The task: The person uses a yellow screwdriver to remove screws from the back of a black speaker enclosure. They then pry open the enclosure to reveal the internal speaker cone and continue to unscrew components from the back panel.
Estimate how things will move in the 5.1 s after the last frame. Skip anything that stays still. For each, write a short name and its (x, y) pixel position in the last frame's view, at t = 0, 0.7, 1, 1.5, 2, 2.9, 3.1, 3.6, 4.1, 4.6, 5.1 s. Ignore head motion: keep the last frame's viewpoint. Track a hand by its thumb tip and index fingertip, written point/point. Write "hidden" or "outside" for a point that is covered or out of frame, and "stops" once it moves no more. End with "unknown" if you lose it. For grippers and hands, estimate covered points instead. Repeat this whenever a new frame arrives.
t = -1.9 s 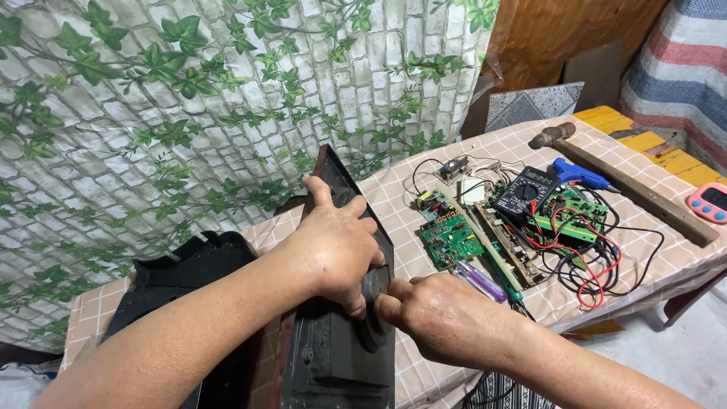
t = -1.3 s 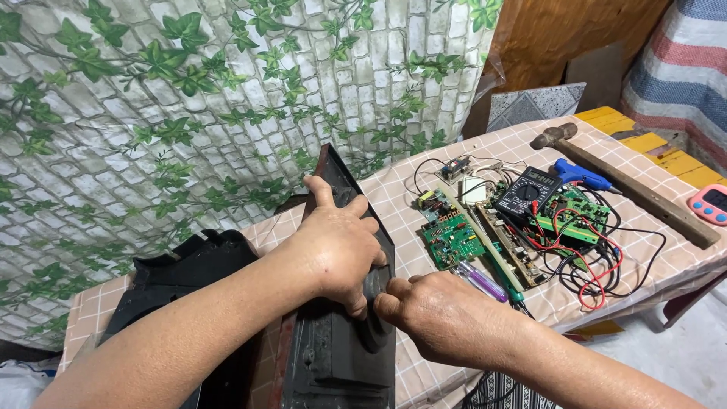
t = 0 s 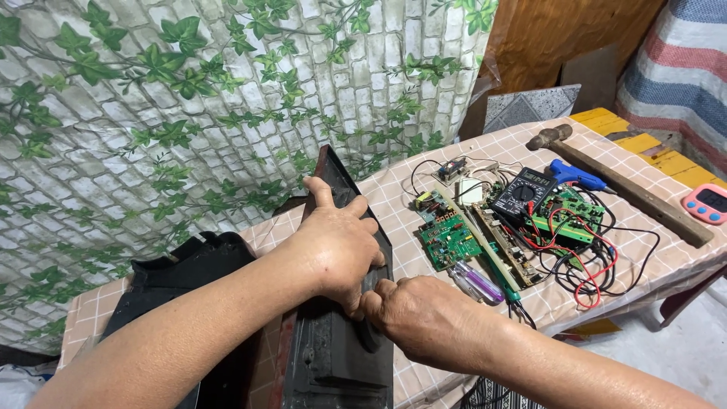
left hand: (362, 315)/(370, 271) (361, 330)/(375, 270) stops
right hand: (404, 317)/(378, 309) (400, 316)/(367, 305) (402, 312)/(383, 305) (395, 308)/(391, 308) (371, 307)/(390, 301) (403, 316)/(374, 303) (397, 317)/(375, 305) (382, 314)/(372, 304) (389, 310)/(376, 300) (398, 304)/(391, 305) (380, 307)/(375, 299)

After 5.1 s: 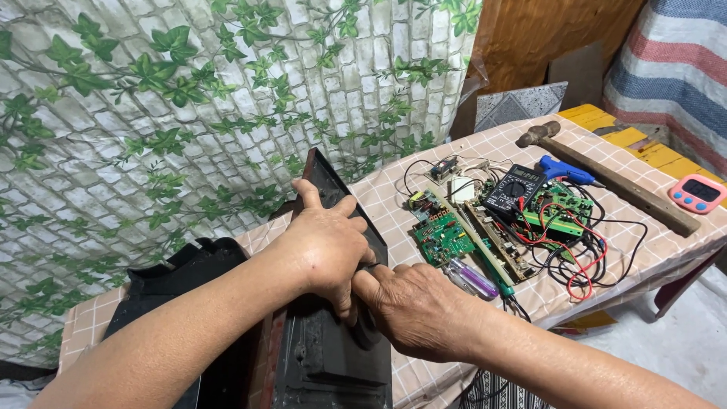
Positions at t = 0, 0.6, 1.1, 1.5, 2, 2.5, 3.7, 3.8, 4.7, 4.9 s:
right hand: (374, 305)/(368, 297) (388, 312)/(369, 300) (388, 310)/(370, 303) (385, 310)/(377, 303) (354, 315)/(384, 306) (379, 312)/(372, 306) (386, 312)/(381, 306) stops

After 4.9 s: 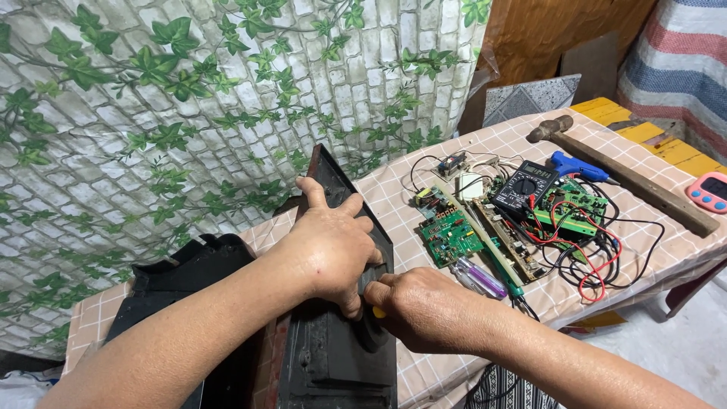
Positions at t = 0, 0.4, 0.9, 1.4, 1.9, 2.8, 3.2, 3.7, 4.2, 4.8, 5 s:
black square plastic enclosure: (345, 320) (344, 320) (339, 310) (324, 296) (309, 294) (352, 291) (322, 306) (320, 304) (327, 305) (333, 312) (332, 314)
yellow-handled screwdriver: (379, 312) (379, 313) (400, 345) (409, 359) (418, 345) (452, 248) (418, 241) (410, 237) (422, 247) (432, 258) (431, 261)
left hand: (361, 320)/(367, 268) (361, 321)/(365, 267) (352, 321)/(369, 263) (312, 311)/(337, 248) (266, 217)/(249, 186) (213, 251)/(216, 246) (167, 325)/(174, 313) (172, 329)/(176, 318) (226, 332)/(164, 307) (346, 370)/(345, 354) (346, 367)/(341, 358)
right hand: (388, 315)/(384, 309) (386, 315)/(381, 309) (389, 343)/(406, 343) (410, 344)/(400, 324) (425, 333)/(412, 329) (441, 227)/(429, 221) (404, 232)/(394, 223) (396, 235)/(385, 222) (408, 241)/(400, 230) (415, 252)/(410, 239) (415, 256)/(409, 241)

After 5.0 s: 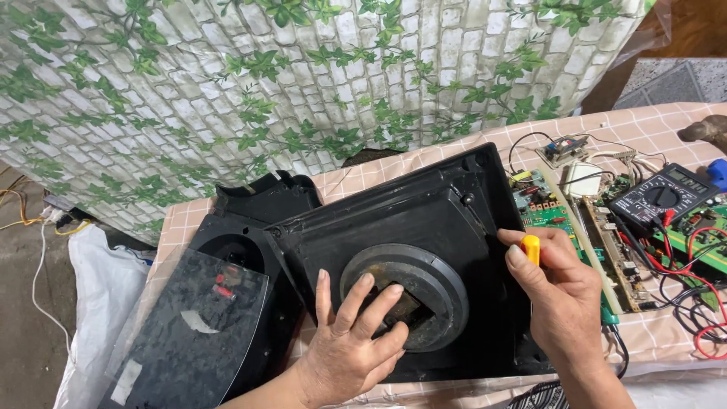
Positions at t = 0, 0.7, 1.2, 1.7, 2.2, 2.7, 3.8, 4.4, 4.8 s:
black square plastic enclosure: (400, 287) (399, 291) (399, 292) (401, 292) (404, 291) (407, 291) (420, 292) (422, 301) (427, 286)
yellow-handled screwdriver: (530, 264) (536, 272) (536, 275) (538, 276) (543, 277) (546, 280) (558, 292) (563, 306) (552, 293)
left hand: (402, 342)/(400, 333) (395, 349)/(378, 336) (399, 329)/(395, 340) (400, 327)/(401, 339) (394, 350)/(386, 332) (398, 343)/(404, 335) (404, 355)/(394, 339) (420, 365)/(411, 352) (349, 337)/(302, 289)
right hand: (511, 253)/(507, 232) (514, 262)/(509, 236) (513, 264)/(509, 237) (518, 265)/(510, 238) (523, 266)/(514, 239) (526, 266)/(519, 240) (548, 272)/(538, 250) (554, 288)/(545, 259) (552, 264)/(541, 255)

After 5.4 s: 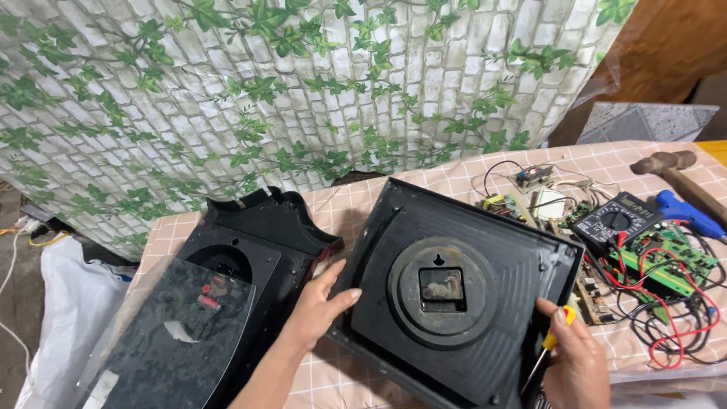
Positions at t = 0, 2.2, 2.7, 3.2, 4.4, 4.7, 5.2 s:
black square plastic enclosure: (445, 291) (420, 315) (420, 318) (422, 318) stops
yellow-handled screwdriver: (549, 343) outside (442, 322) (438, 329) (439, 330) (434, 328) (438, 335)
left hand: (359, 293)/(342, 262) (338, 304)/(359, 303) (338, 307)/(360, 307) (341, 306)/(361, 303) stops
right hand: (556, 313)/(540, 301) outside (442, 332)/(446, 325) (440, 340)/(445, 331) (440, 340)/(446, 333) (434, 337)/(440, 332) (437, 345)/(444, 338)

